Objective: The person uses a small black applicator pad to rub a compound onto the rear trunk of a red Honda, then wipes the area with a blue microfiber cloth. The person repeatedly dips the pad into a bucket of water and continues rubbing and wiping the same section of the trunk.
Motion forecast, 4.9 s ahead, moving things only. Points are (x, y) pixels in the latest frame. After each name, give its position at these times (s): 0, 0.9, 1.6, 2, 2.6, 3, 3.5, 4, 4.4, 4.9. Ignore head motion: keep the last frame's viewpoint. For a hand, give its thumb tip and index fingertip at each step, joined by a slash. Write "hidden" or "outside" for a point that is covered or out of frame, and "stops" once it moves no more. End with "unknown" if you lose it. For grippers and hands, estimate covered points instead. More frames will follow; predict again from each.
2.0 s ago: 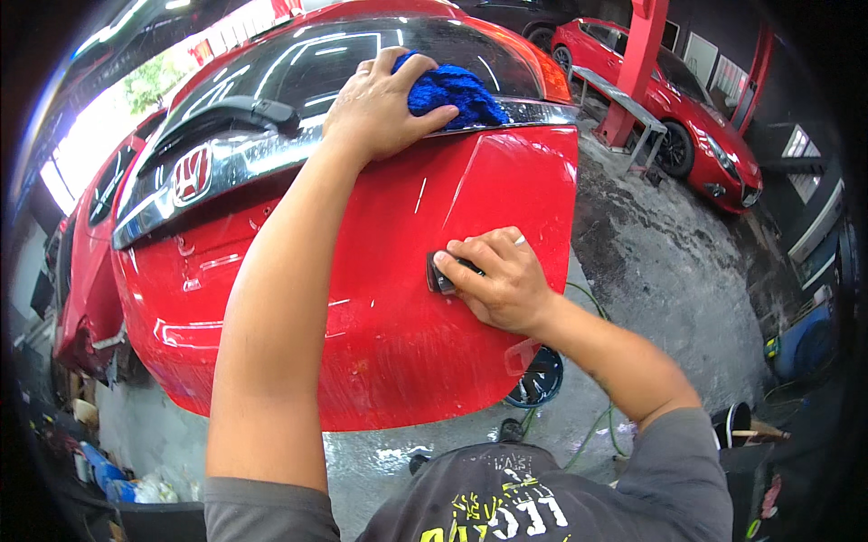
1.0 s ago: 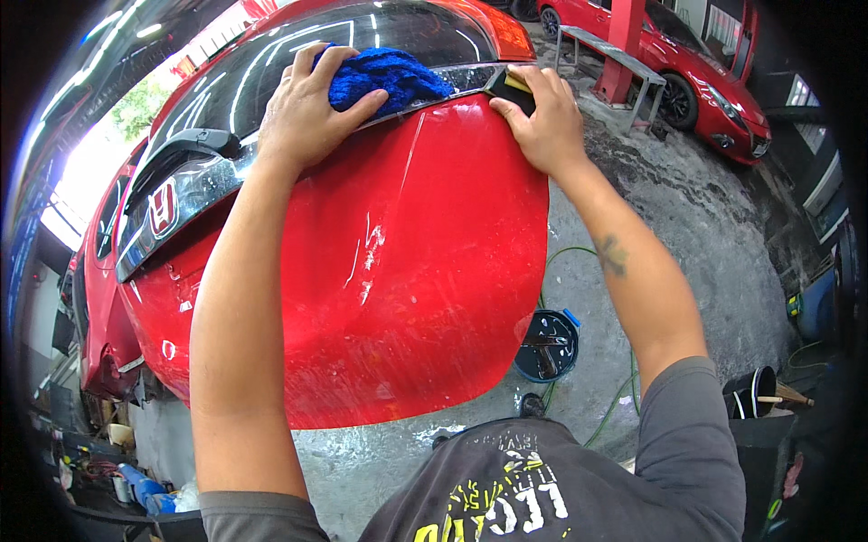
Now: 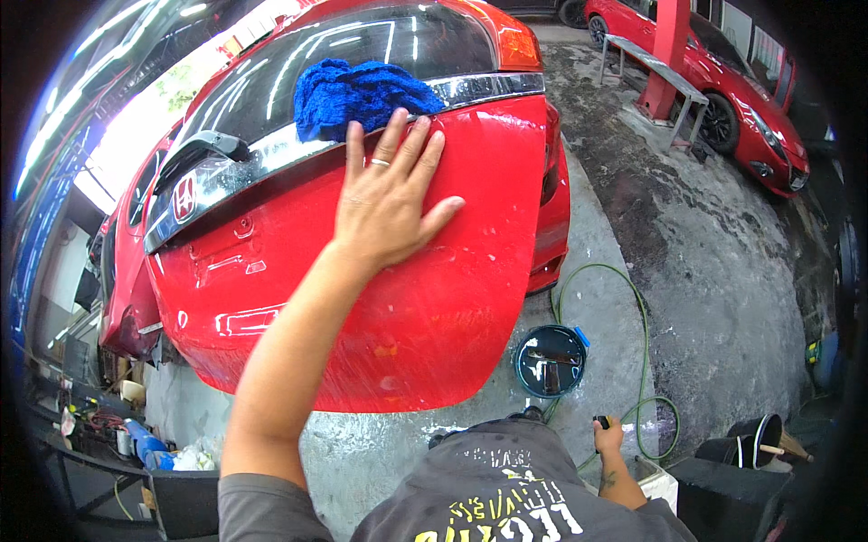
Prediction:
black and yellow applicator pad: (601, 424) (601, 390) (613, 376) (505, 138) (436, 202) (446, 205) (495, 136) (481, 150) (456, 174) (428, 187)
left hand: (455, 202)/(436, 133) (496, 204)/(432, 135) (503, 292)/(484, 208) (442, 355)/(440, 297) (428, 351)/(418, 300) stops
right hand: (595, 421)/(607, 418) (592, 393)/(602, 386) (613, 365)/(617, 364) (492, 152)/(515, 120) (443, 194)/(462, 159) (446, 197)/(464, 159) (473, 160)/(494, 128) (472, 170)/(493, 140) (458, 183)/(477, 145) (433, 209)/(440, 162)

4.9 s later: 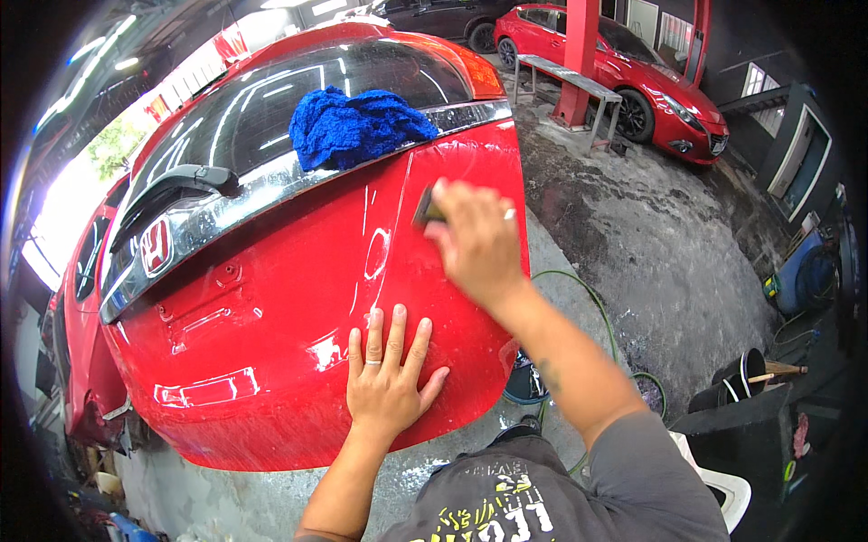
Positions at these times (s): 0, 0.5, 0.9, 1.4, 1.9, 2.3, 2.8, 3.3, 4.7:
black and yellow applicator pad: (431, 209) (452, 159) (443, 162) (419, 226) (432, 214) (456, 187) (486, 144) (432, 212) (570, 330)
right hand: (436, 230)/(443, 184) (444, 186)/(459, 148) (433, 192)/(448, 152) (425, 231)/(437, 188) (437, 233)/(444, 189) (446, 216)/(457, 178) (469, 168)/(487, 137) (435, 219)/(449, 181) (562, 333)/(573, 316)

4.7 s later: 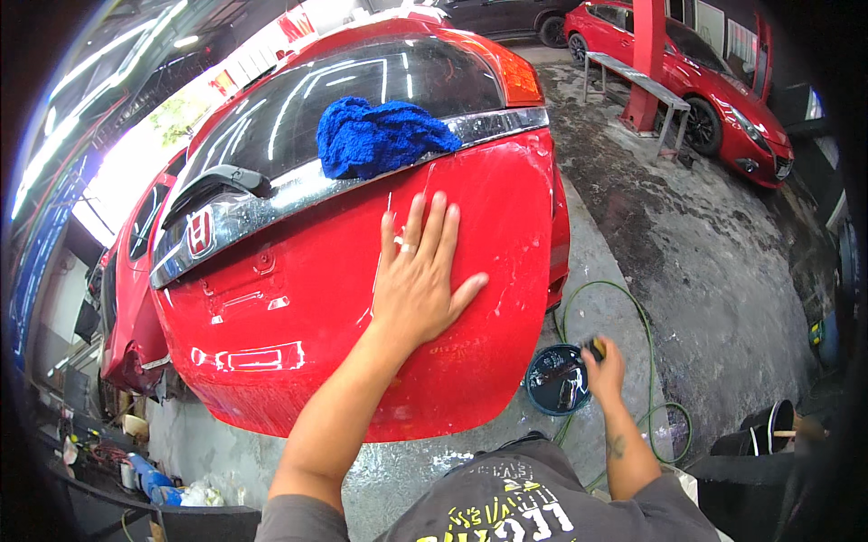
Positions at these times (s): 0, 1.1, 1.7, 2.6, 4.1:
blue microfiber cloth: (382, 137) (460, 125) (400, 332) (418, 128) (411, 130)
black and yellow applicator pad: (595, 350) (592, 398) (607, 440) (523, 286) (522, 176)
left hand: (483, 282)/(448, 211) (494, 150)/(479, 131) (425, 361)/(424, 352) (441, 151)/(432, 115) (435, 157)/(429, 120)
right hand: (586, 351)/(601, 335) (586, 404)/(595, 393) (600, 441)/(613, 437) (530, 304)/(523, 266) (510, 187)/(536, 161)

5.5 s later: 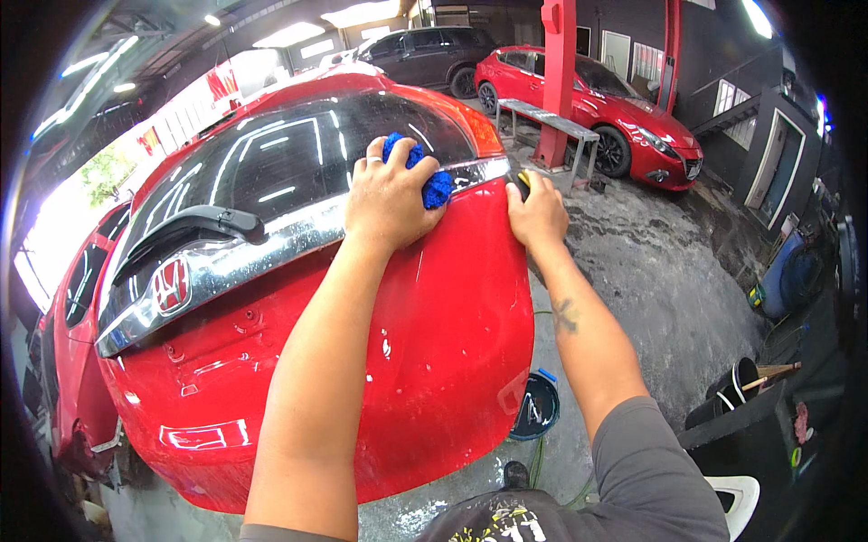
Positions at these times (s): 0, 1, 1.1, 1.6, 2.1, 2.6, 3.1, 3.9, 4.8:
blue microfiber cloth: (418, 171) (412, 158) (410, 157) (411, 161) (407, 156) (416, 168) (424, 169) (399, 174) (408, 175)
black and yellow applicator pad: (521, 184) (458, 228) (452, 216) (417, 329) (441, 338) (491, 362) (506, 346) (507, 284) (582, 429)
left hand: (435, 200)/(432, 167) (429, 177)/(426, 154) (426, 178)/(424, 153) (425, 182)/(421, 157) (424, 178)/(419, 151) (416, 184)/(415, 156) (419, 181)/(414, 155) (414, 187)/(408, 158) (426, 189)/(408, 162)
right hand: (509, 186)/(525, 175) (452, 245)/(459, 206) (441, 234)/(451, 197) (419, 350)/(415, 302) (459, 350)/(432, 323) (506, 359)/(473, 354) (517, 342)/(491, 335) (509, 301)/(508, 264) (575, 420)/(578, 416)

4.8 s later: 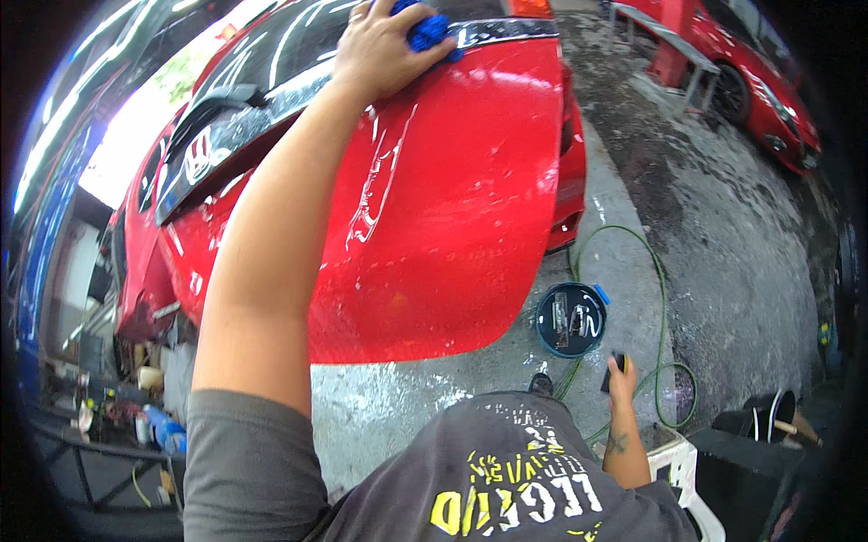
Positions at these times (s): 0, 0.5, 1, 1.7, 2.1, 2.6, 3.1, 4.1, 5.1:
blue microfiber cloth: (423, 30) (497, 127) (392, 239) (254, 312) (255, 225) (248, 253) stops
black and yellow applicator pad: (613, 371) (607, 383) (603, 386) (564, 475) (550, 406) (583, 431) (554, 459) hidden hidden
left hand: (445, 43)/(425, 17) (559, 162)/(549, 139) (448, 265)/(435, 256) (307, 320)/(290, 315) (297, 242)/(264, 186) (113, 382)/(85, 357) (129, 351)/(101, 328) (135, 334)/(106, 308) (138, 326)/(104, 300)
right hand: (610, 358)/(616, 355) (596, 380)/(607, 374) (595, 381)/(607, 376) (552, 479)/(574, 479) (533, 414)/(556, 407) (583, 417)/(587, 415) (544, 453)/(560, 453) unknown

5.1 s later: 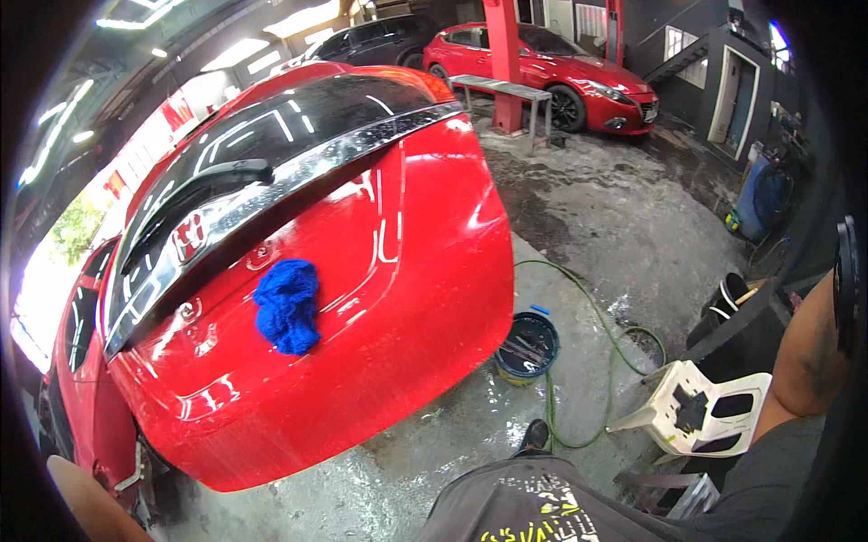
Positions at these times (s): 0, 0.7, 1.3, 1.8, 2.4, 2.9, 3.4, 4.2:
blue microfiber cloth: (287, 306) (287, 306) (428, 248) (480, 184) (408, 115) (412, 118) stops
black and yellow applicator pad: hidden (630, 412) (610, 400) (545, 199) (458, 174) (484, 195) (470, 155) (470, 146)
left hand: (171, 383)/(120, 339) (286, 335)/(223, 280) (451, 275)/(442, 253) (505, 221)/(487, 190) (419, 131)/(405, 99) (422, 133)/(407, 101) (423, 135)/(409, 102) (431, 131)/(415, 100)
right hand: (747, 149)/(764, 122) (647, 384)/(629, 395) (602, 404)/(612, 397) (543, 208)/(543, 184) (465, 189)/(457, 157) (487, 214)/(483, 178) (472, 170)/(472, 140) (473, 160)/(470, 133)

